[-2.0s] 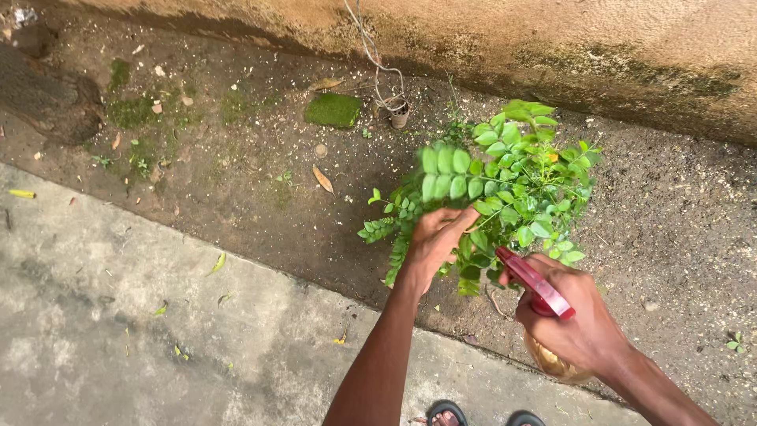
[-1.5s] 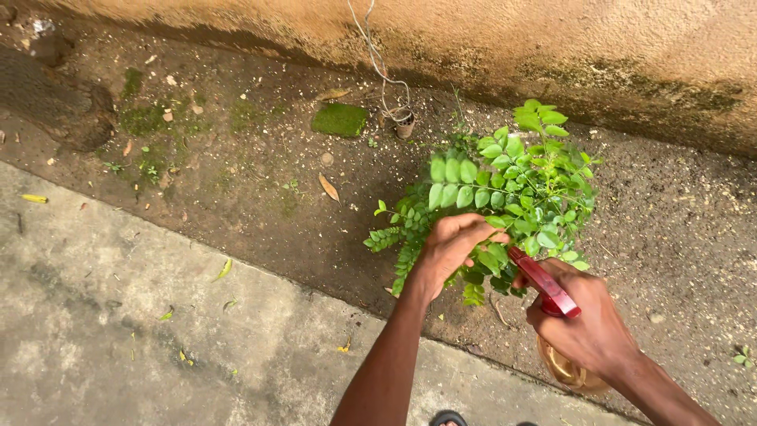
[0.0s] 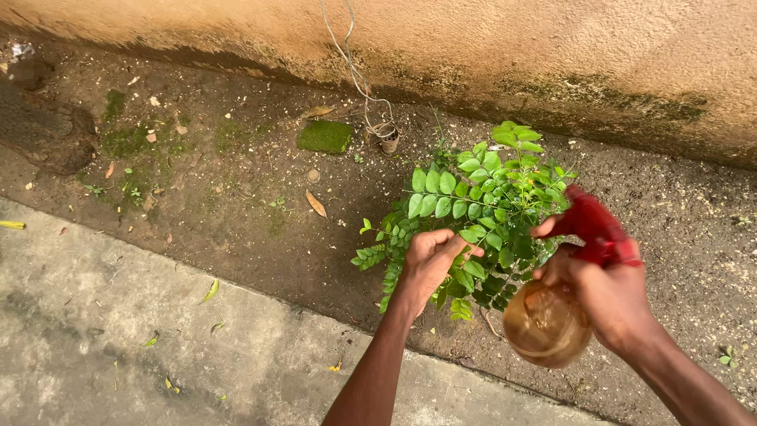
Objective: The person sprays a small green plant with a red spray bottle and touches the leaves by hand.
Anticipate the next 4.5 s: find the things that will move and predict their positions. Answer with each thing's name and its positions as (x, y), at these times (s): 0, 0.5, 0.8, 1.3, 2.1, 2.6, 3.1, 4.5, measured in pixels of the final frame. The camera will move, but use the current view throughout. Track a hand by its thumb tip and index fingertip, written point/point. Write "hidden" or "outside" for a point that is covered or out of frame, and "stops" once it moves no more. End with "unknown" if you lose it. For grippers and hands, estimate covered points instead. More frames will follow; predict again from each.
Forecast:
amber spray bottle with red trigger head: (565, 284) (568, 295) (584, 325) (576, 347) (562, 332) (526, 303) (537, 292) (539, 307)
left hand: (462, 240)/(467, 254) (445, 218)/(466, 235) (470, 227)/(469, 229) (452, 222)/(456, 219) (416, 217)/(417, 241) (414, 176)/(405, 165) (468, 221)/(455, 200) (467, 224)/(446, 208)
right hand: (564, 264)/(569, 187) (559, 277)/(561, 204) (546, 303)/(529, 289) (538, 329)/(523, 319) (523, 313)/(507, 302) (504, 286)/(485, 268) (513, 266)/(500, 253) (515, 285)/(496, 281)

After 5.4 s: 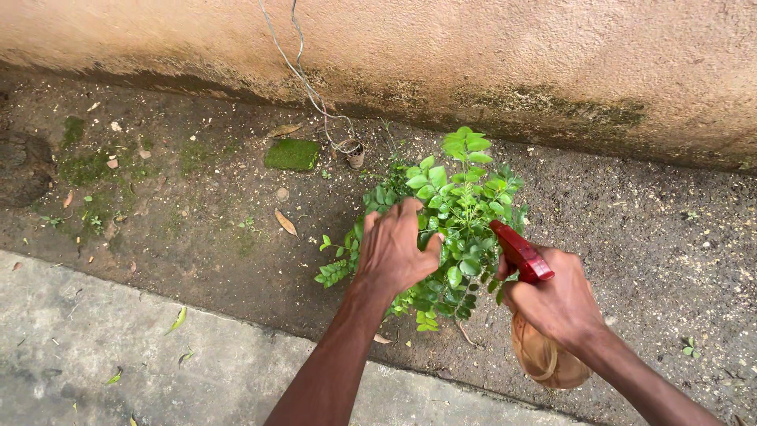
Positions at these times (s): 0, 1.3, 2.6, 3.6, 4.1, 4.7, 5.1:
amber spray bottle with red trigger head: (538, 310) (527, 327) (510, 342) (532, 339) (554, 333) (569, 333) (571, 331)
small green leafy plant: (438, 230) (425, 218) (439, 209) (435, 209) (433, 211) (429, 214) (426, 216)
left hand: (436, 241)/(415, 208) (392, 197)/(388, 205) (358, 263)/(363, 270) (376, 263)/(374, 273) (420, 254)/(380, 231) (450, 258)/(413, 234) (465, 259)/(430, 280)
right hand: (516, 286)/(503, 278) (493, 304)/(485, 307) (471, 327)/(465, 330) (493, 317)/(492, 323) (517, 308)/(509, 308) (535, 315)/(523, 310) (536, 296)/(532, 302)

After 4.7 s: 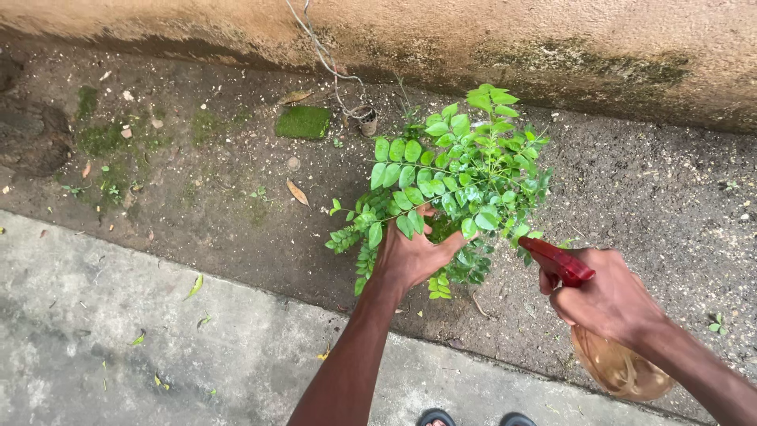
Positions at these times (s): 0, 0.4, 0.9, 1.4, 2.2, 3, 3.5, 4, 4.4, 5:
amber spray bottle with red trigger head: (597, 317) (599, 315) (607, 299) (603, 312) (604, 332) (594, 332) (574, 335) (569, 333) (574, 344) (587, 354)
small green leafy plant: (447, 192) (445, 194) (439, 189) (420, 191) (413, 193) (416, 198) (422, 202) stops
left hand: (469, 238)/(431, 213) (485, 239)/(449, 260) (508, 244)/(502, 199) (433, 216)/(426, 166) (409, 223)/(410, 167) (419, 232)/(420, 173) (434, 251)/(436, 180) (429, 257)/(436, 188) (432, 254)/(442, 190) (429, 262)/(442, 195)
right hand: (560, 297)/(547, 292) (562, 278)/(557, 284) (588, 278)/(564, 255) (572, 294)/(548, 276) (559, 302)/(556, 303) (546, 302)/(546, 306) (535, 308)/(532, 310) (527, 313)/(522, 304) (533, 325)/(536, 317) (546, 323)/(556, 319)

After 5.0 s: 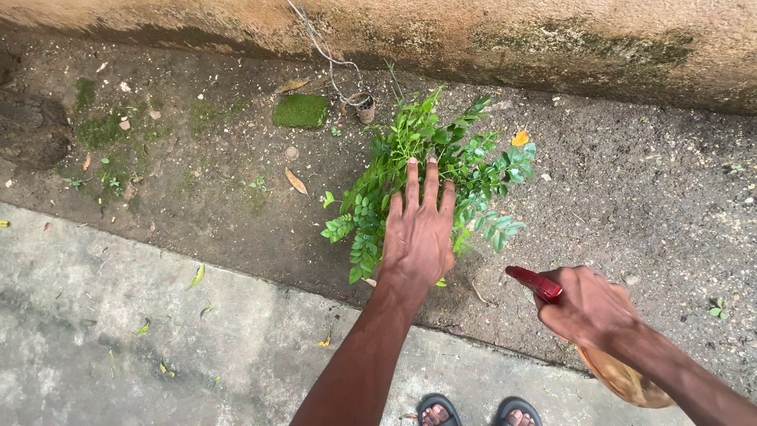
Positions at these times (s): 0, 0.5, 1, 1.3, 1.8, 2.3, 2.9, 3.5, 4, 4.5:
amber spray bottle with red trigger head: (593, 336) (575, 338) (579, 339) (577, 323) (539, 281) (494, 290) (536, 281) (533, 266) (582, 226) (588, 276)
small green leafy plant: (426, 187) (424, 186) (426, 186) (428, 187) (443, 177) (444, 176) (442, 173) (442, 177) (431, 179) (440, 215)
left hand: (432, 247)/(443, 179) (428, 249)/(439, 180) (426, 249)/(440, 181) (439, 236)/(442, 179) (408, 192)/(398, 181) (381, 214)/(379, 232) (390, 223)/(379, 221) (384, 197)/(392, 213) (493, 189)/(512, 156) (442, 243)/(431, 215)
right hand: (550, 306)/(560, 302) (527, 319)/(535, 303) (532, 322)/(538, 311) (533, 297)/(535, 307) (502, 252)/(493, 250) (455, 268)/(449, 270) (502, 255)/(503, 257) (504, 237)/(494, 238) (564, 199)/(550, 182) (538, 254)/(525, 254)

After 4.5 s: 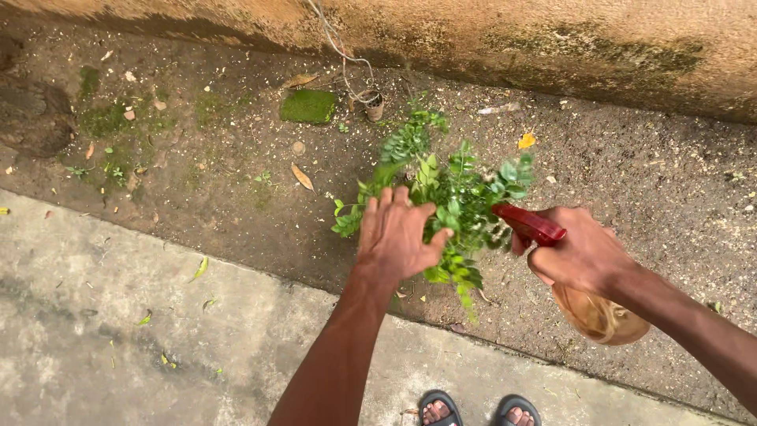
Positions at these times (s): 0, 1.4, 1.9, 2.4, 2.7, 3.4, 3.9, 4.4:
amber spray bottle with red trigger head: (578, 275) (573, 279) (585, 258) (565, 254) (530, 247) (552, 266) (551, 265) (541, 261)
small green leafy plant: (438, 211) (441, 223) (445, 229) (444, 224) (442, 220) (450, 226) stops
left hand: (439, 239)/(429, 211) (458, 226)/(452, 192) (496, 254)/(493, 219) (503, 249)/(493, 222) (506, 272)/(496, 236) (411, 253)/(396, 219) (416, 255)/(408, 217) (403, 206)/(399, 202)
right hand: (532, 252)/(519, 252) (532, 247)/(529, 257) (554, 222)/(546, 220) (522, 225)/(519, 232) (495, 223)/(492, 224) (515, 250)/(513, 244) (516, 243)/(515, 230) (502, 239)/(500, 238)

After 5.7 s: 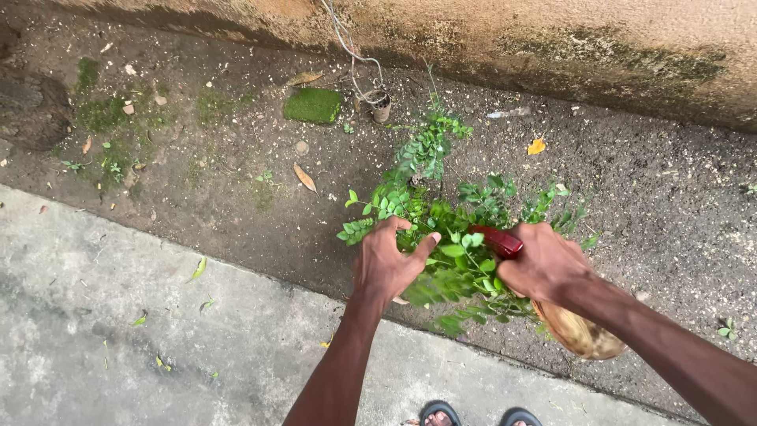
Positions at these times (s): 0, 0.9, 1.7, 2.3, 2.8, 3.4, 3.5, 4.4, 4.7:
amber spray bottle with red trigger head: (550, 292) (560, 285) (561, 286) (566, 287) (580, 258) (624, 275) (632, 279) (622, 281) (611, 284)
small green leafy plant: (457, 234) (452, 229) (458, 226) (458, 229) (452, 220) (461, 215) (467, 215) (459, 166) (438, 168)
left hand: (434, 239)/(405, 227) (429, 284)/(410, 234) (438, 259)/(407, 232) (427, 261)/(417, 231) (506, 265)/(511, 209) (491, 263)/(509, 235) (481, 256)/(492, 239) (480, 228)/(518, 191) (418, 202)/(450, 153)
right hand: (515, 266)/(517, 269) (516, 260)/(526, 239) (520, 260)/(519, 254) (526, 254)/(516, 254) (568, 224)/(544, 207) (593, 248)/(577, 221) (599, 253)/(585, 243) (585, 250)/(579, 255) (577, 260)/(563, 259)

